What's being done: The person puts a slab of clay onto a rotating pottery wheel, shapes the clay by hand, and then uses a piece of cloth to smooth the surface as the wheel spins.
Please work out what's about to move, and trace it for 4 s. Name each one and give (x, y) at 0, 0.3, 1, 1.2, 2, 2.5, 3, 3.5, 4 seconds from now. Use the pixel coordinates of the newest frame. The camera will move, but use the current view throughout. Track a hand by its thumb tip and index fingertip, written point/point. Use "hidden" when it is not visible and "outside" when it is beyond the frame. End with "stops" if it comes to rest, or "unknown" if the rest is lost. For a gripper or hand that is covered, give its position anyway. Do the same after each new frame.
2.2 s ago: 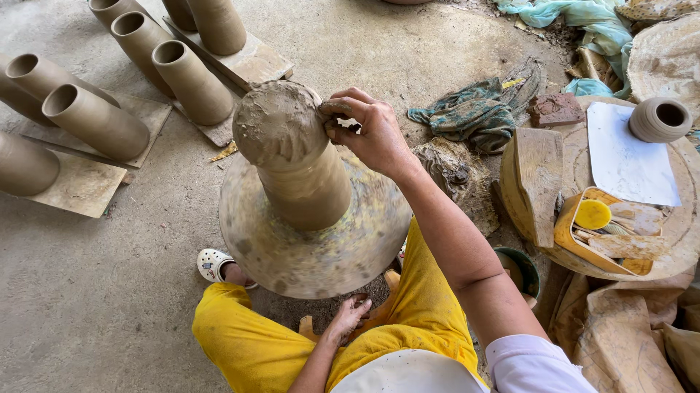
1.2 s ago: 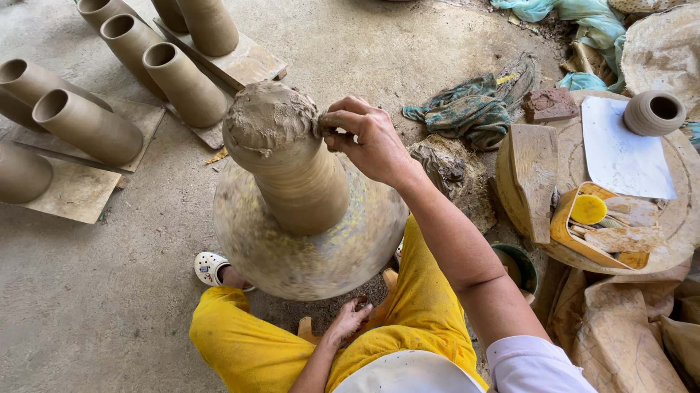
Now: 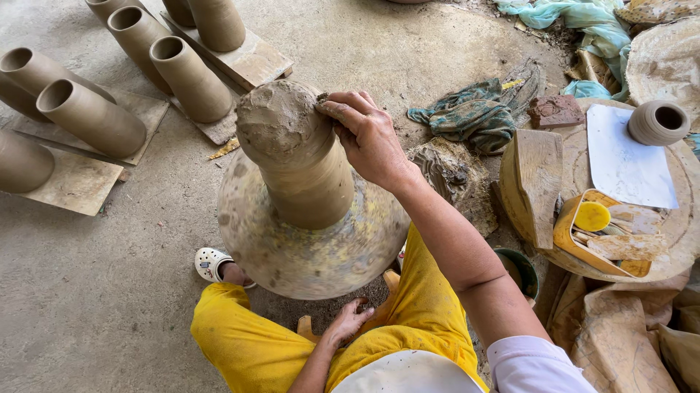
right hand: (335, 124)/(320, 105) (333, 128)/(318, 107) (332, 157)/(321, 134) (336, 134)/(340, 130) (329, 114)/(311, 97) (330, 115)/(312, 97) (325, 125)/(306, 105) (327, 150)/(313, 118) (339, 156)/(326, 132)

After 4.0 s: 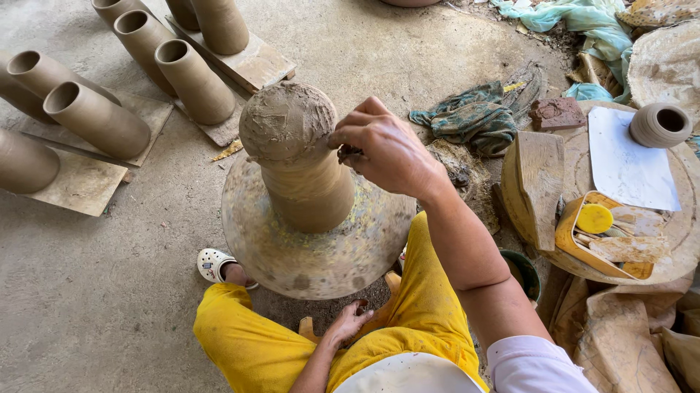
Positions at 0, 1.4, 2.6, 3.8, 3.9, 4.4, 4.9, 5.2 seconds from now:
tall clay column with rounded top: (297, 159) (295, 156) (234, 205) stops
clay-stained red cloth strip: hidden hidden hidden (499, 307) (499, 307) (541, 331) (478, 285) (476, 280)
left hand: (373, 310)/(365, 300) (372, 311)/(364, 301) (349, 332)/(340, 318) (359, 338)/(349, 329) (357, 341)/(348, 332) (345, 340)/(335, 327) (335, 336)/(323, 324) (327, 338)/(315, 327)
right hand: (340, 157)/(327, 133) (336, 168)/(330, 154) (490, 254)/(491, 250) (459, 337)/(460, 322) (474, 334)/(474, 330) (559, 339)/(561, 339) (466, 294)/(457, 283) (472, 285)/(465, 279)

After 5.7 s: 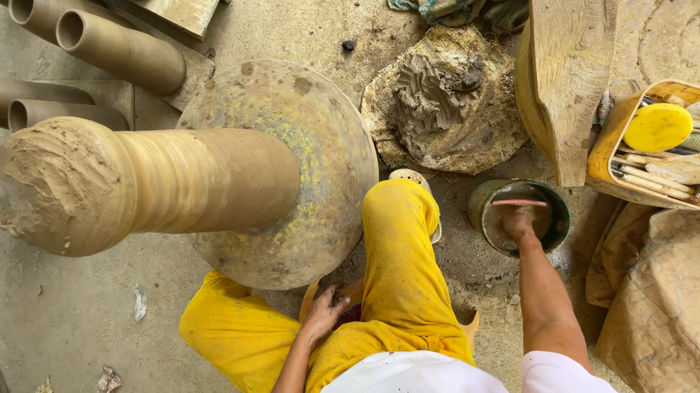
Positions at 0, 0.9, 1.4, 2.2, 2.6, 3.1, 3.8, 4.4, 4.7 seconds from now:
round pottery wheel: (279, 175) (279, 175) (279, 175) (279, 175) (279, 175) (279, 175) (279, 175) (331, 173) (322, 180)
tall clay column with rounded top: (144, 183) (144, 183) (144, 183) (144, 183) (144, 183) (144, 183) (144, 183) (188, 153) (193, 152)
clay-stained red cloth strip: (516, 216) (515, 214) (532, 220) (615, 264) (607, 184) (529, 75) (243, 87) (216, 119) (223, 118)
left hand: (347, 299)/(340, 284) (349, 298)/(341, 284) (390, 313)/(393, 272) (622, 267)/(650, 266) outside (502, 152)/(437, 52) (262, 219)/(249, 218) (261, 212)/(237, 231) (342, 246)/(349, 247)
right hand: (514, 209)/(510, 205) (502, 206)/(506, 206) (543, 203)/(544, 203) (535, 252)/(536, 253) (520, 242)/(522, 223) (490, 124)/(483, 85) (287, 161)/(268, 33) (207, 209)/(231, 58) (214, 200)/(220, 69)

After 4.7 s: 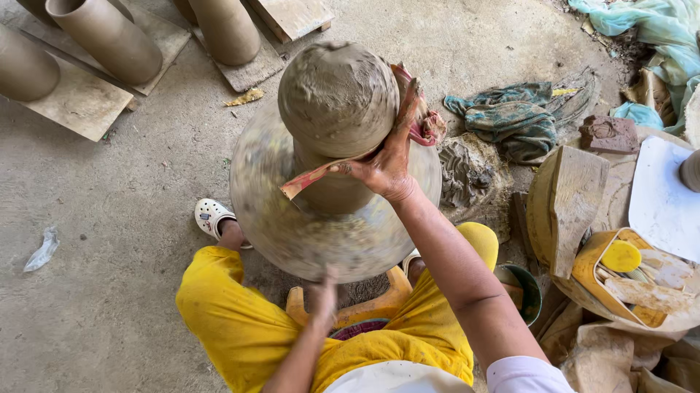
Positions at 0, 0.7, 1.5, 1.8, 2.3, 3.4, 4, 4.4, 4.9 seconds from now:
clay-stained red cloth strip: (407, 118) (414, 108) (421, 101) (422, 98) (421, 94) (422, 99) (423, 96) (422, 93) (422, 89)
left hand: (337, 264)/(332, 268) (311, 147)/(275, 92) (314, 149)/(275, 96) (320, 147)/(274, 101) (320, 145)/(275, 100) (259, 129)/(215, 120) (361, 287)/(364, 285) (316, 155)/(273, 95) (328, 144)/(271, 102)
right hand: (334, 171)/(420, 86) (359, 175)/(416, 73) (356, 174)/(412, 70) (356, 176)/(411, 73) (359, 172)/(413, 75) (358, 180)/(420, 85) (358, 172)/(418, 77) (356, 175)/(412, 71) (357, 172)/(410, 66)

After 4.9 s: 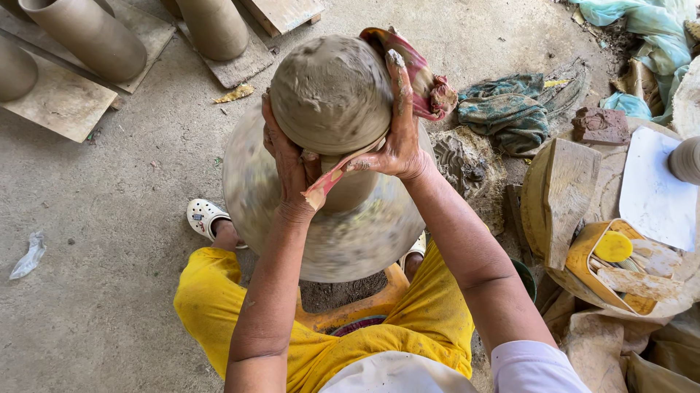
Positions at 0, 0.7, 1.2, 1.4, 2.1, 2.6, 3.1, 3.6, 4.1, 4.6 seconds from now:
clay-stained red cloth strip: (416, 87) (412, 82) (412, 80) (412, 79) (410, 77) (410, 75) (408, 75) (405, 73) (403, 70) (403, 67)
left hand: (322, 145)/(262, 101) (313, 144)/(261, 96) (310, 146)/(259, 95) (310, 144)/(260, 95) (307, 139)/(260, 91) (305, 137)/(263, 88) (305, 133)/(265, 83) (312, 143)/(265, 80) (318, 147)/(267, 79) (317, 145)/(269, 71)
right hand: (351, 172)/(403, 64) (347, 170)/(392, 60) (348, 171)/(389, 53) (348, 169)/(387, 51) (346, 165)/(380, 48) (345, 161)/(379, 45) (344, 159)/(374, 42) (343, 153)/(371, 45) (341, 152)/(366, 43) (338, 148)/(365, 42)

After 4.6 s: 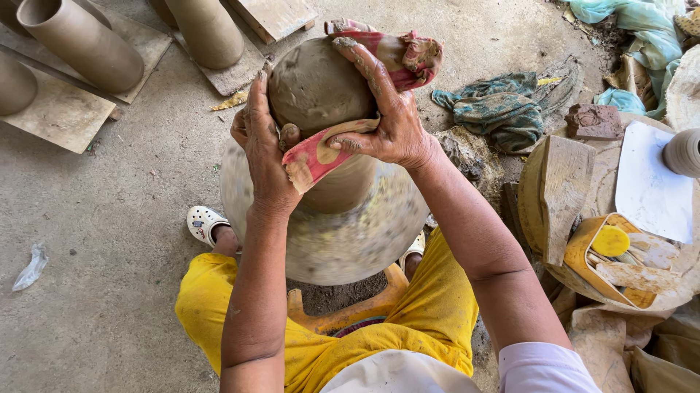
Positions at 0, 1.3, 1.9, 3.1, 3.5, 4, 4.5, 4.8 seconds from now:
clay-stained red cloth strip: (390, 68) (379, 60) (379, 59) (369, 61) (366, 60) (362, 56) (357, 56) (353, 56)
left hand: (306, 149)/(257, 76) (241, 193)/(225, 210) (295, 198)/(292, 191) (287, 105)/(282, 62) (288, 103)/(282, 62) (288, 101)/(283, 59) (288, 98)/(285, 59) (289, 95)/(287, 60)
right hand: (328, 151)/(352, 44) (327, 149)/(338, 51) (327, 147)/(332, 49) (317, 141)/(322, 50) (316, 140)/(318, 51) (317, 137)/(315, 51) (316, 137)/(307, 59) (315, 133)/(306, 59)

